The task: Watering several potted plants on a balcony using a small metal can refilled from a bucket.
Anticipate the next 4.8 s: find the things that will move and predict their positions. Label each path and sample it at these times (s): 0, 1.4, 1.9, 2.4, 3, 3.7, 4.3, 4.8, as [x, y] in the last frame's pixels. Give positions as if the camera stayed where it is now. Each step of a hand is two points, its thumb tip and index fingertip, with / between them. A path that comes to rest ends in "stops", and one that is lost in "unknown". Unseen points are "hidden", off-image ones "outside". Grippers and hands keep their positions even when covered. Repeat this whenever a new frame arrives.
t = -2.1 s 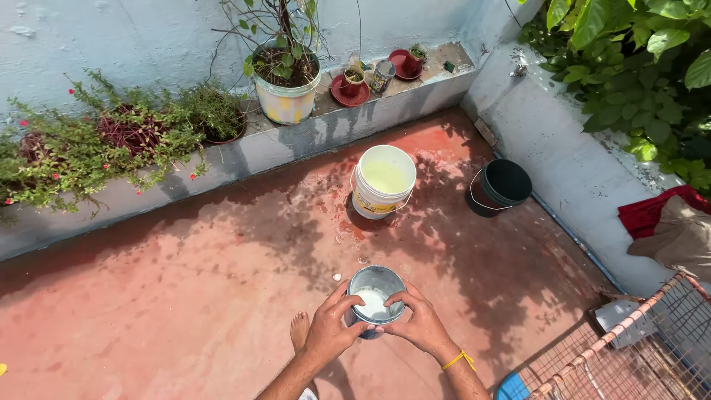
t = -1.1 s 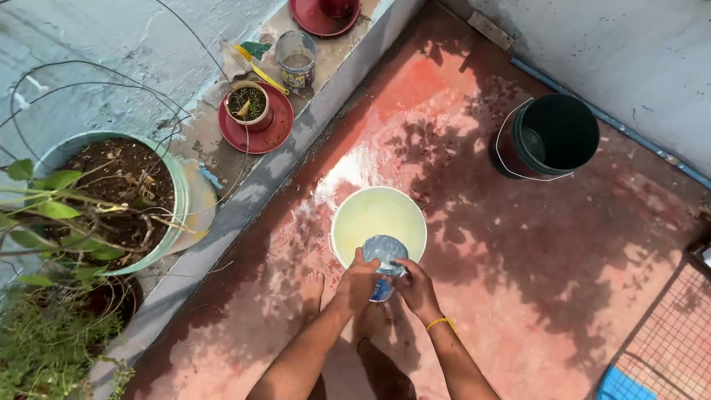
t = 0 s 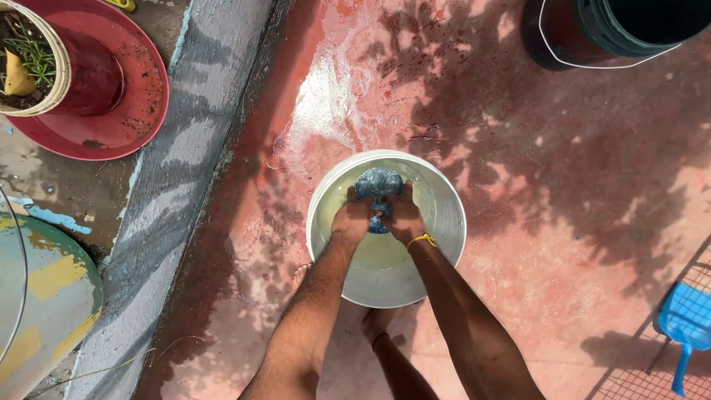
small blue mug: [379, 194] outside outside outside outside outside outside outside
left hand: [379, 213]/[371, 202] outside outside outside outside outside outside outside
right hand: [383, 219]/[384, 198] outside unknown

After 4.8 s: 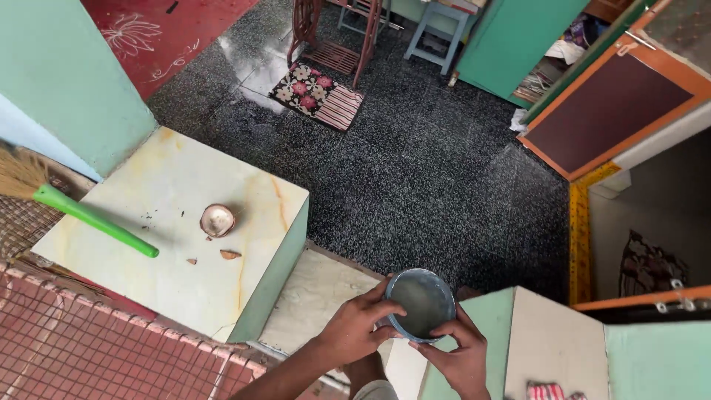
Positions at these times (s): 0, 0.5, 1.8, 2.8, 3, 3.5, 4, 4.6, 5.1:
small blue mug: [419, 304] [423, 125] outside outside outside outside outside outside outside
left hand: [396, 334]/[400, 312] [412, 144]/[409, 119] outside outside outside outside outside outside outside
right hand: [416, 344]/[434, 336] [427, 159]/[439, 146] outside outside outside outside outside outside outside

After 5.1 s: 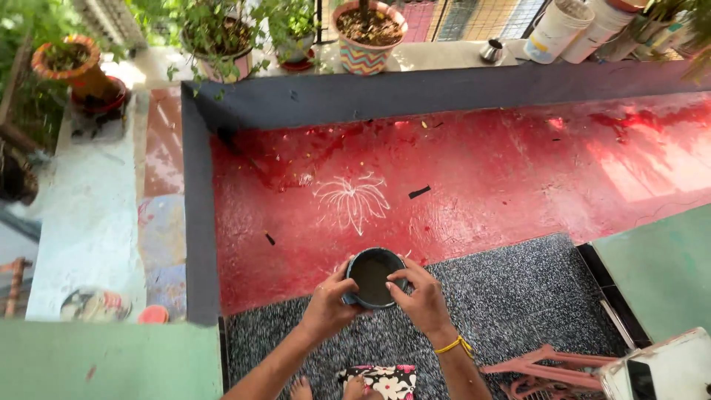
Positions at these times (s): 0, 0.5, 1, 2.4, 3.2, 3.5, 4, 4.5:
small blue mug: [375, 278] [420, 219] [514, 155] outside outside outside outside outside
left hand: [372, 315]/[357, 293] [417, 250]/[404, 230] [505, 176]/[500, 161] outside outside outside outside outside
right hand: [392, 285]/[393, 276] [434, 226]/[436, 221] [527, 161]/[527, 160] outside outside outside outside outside

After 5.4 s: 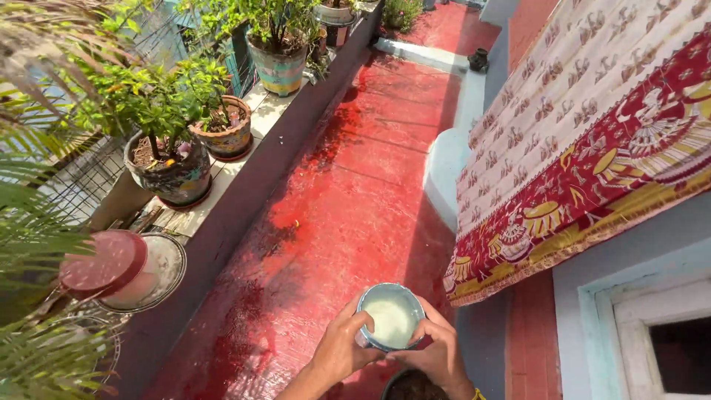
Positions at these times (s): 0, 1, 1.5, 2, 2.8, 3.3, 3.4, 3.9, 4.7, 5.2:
small blue mug: [390, 318] [441, 77] [442, 27] [441, 1] outside outside outside outside outside outside
left hand: [385, 360]/[371, 334] [436, 113]/[414, 92] [446, 39]/[437, 18] [444, 10]/outside outside outside outside outside outside outside
right hand: [388, 361]/[415, 347] [443, 88]/[456, 82] [442, 38]/[452, 35] [442, 7]/[449, 6] outside outside outside outside outside outside

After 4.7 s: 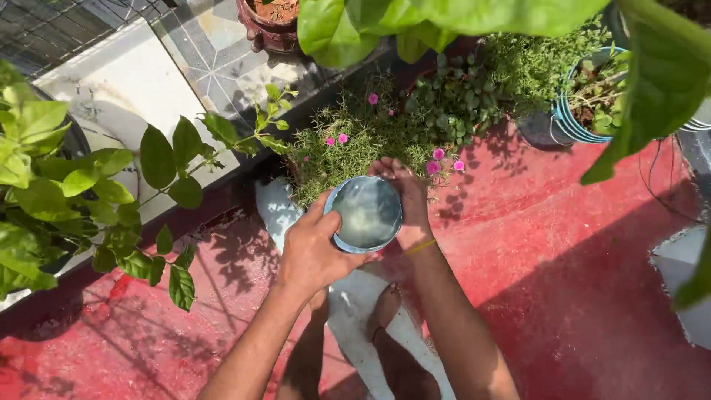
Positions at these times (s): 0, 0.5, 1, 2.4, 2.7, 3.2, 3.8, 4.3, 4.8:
small blue mug: [363, 214] [361, 222] [342, 199] [341, 202] [362, 209] [395, 218] [432, 204] [422, 201] [415, 214]
left hand: [370, 255]/[341, 228] [361, 243]/[345, 209] [350, 226]/[327, 205] [340, 234]/[324, 210] [361, 231]/[348, 215] [401, 242]/[374, 229] [374, 177]/[395, 172] [372, 175]/[390, 170] [372, 186]/[392, 181]
right hand: [397, 168]/[385, 164] [391, 168]/[367, 166] [377, 148]/[360, 149] [377, 154]/[358, 146] [381, 189]/[371, 171] [405, 257]/[416, 233] [442, 229]/[455, 215] [431, 227]/[446, 208] [425, 239]/[439, 214]

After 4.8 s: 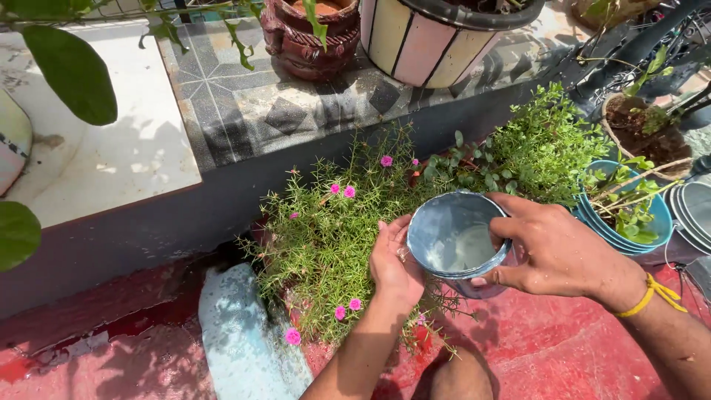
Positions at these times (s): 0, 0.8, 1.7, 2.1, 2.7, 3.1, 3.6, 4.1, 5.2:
small blue mug: [460, 241] [473, 222] [466, 177] [480, 188] [471, 214] [424, 200] [437, 211] [451, 211] [443, 229]
left hand: [379, 222]/[408, 217] [380, 212]/[406, 206] [361, 181]/[386, 174] [393, 191]/[414, 186] [375, 214]/[397, 203] [328, 217]/[348, 201] [353, 219]/[371, 205] [402, 224]/[411, 221] [450, 272]/[419, 239]
right hand: [481, 282]/[500, 242] [511, 254]/[511, 221] [504, 212]/[499, 179] [512, 225]/[509, 192] [512, 241]/[499, 211] [461, 229]/[462, 197] [466, 239]/[466, 208] [484, 212]/[481, 206] [463, 276]/[474, 227]

